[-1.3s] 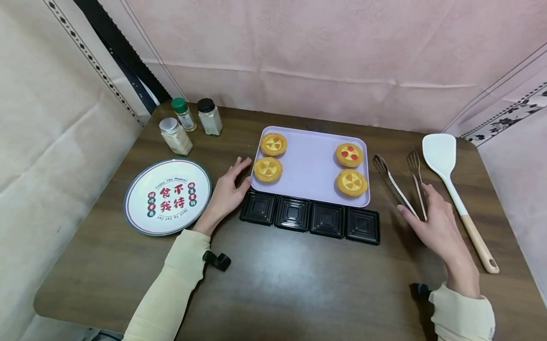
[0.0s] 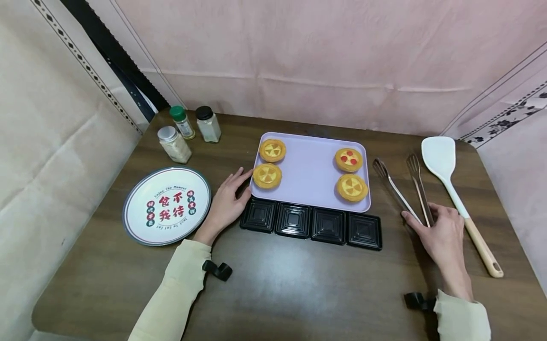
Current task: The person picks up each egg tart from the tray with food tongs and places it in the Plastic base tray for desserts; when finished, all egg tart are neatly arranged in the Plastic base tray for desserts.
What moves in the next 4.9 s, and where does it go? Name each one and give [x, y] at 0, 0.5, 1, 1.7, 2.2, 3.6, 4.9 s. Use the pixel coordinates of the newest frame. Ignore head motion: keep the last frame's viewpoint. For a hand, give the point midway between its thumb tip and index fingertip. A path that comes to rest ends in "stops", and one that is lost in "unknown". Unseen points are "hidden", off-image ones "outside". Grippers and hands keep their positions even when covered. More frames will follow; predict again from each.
metal food tongs: [409, 194] [422, 187] [374, 157] [301, 163] [299, 165] [310, 162] [303, 217]
yellow egg tart: [273, 150] [273, 150] [273, 150] [273, 150] [273, 150] [276, 143] [259, 212]
right hand: [415, 209] [426, 199] [380, 171] [306, 170] [303, 173] [323, 172] [319, 220]

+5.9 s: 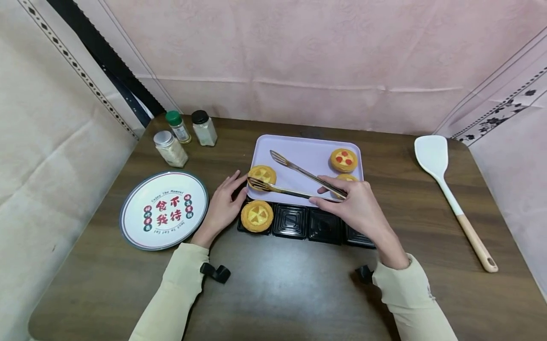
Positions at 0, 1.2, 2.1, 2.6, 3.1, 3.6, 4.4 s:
metal food tongs: [302, 183] [298, 188] [340, 212] [338, 223] [347, 212] [379, 171] [373, 173]
yellow egg tart: [262, 177] [261, 177] [293, 202] [290, 217] stops
right hand: [313, 192] [307, 195] [362, 217] [356, 226] [362, 215] [387, 179] [382, 179]

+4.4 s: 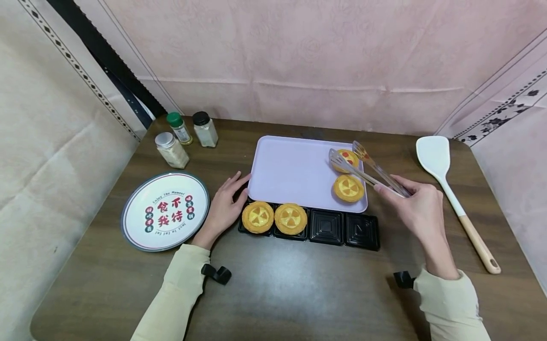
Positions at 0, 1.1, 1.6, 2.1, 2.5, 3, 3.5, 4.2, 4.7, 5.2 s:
metal food tongs: [373, 174] [373, 177] [389, 179] [395, 214] [387, 221] [383, 221] [392, 207] [405, 193] [402, 195] [401, 195]
egg tart with red topping: [344, 161] [345, 160] [341, 162] [337, 210] [332, 222] [328, 223] stops
right hand: [383, 180] [383, 183] [399, 187] [413, 213] [406, 221] [399, 221] [409, 207] [422, 197] [415, 199] [414, 199]

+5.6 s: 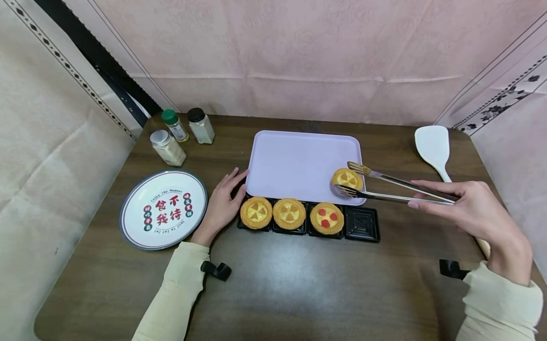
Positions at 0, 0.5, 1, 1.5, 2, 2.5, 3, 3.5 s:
metal food tongs: [398, 189] [425, 199] [428, 219] [429, 219] [433, 166] [416, 170] [406, 176] [401, 178]
yellow egg tart: [347, 182] [362, 189] [365, 217] stops
right hand: [412, 193] [445, 202] [447, 218] [445, 219] [447, 176] [426, 175] [413, 183] [408, 190]

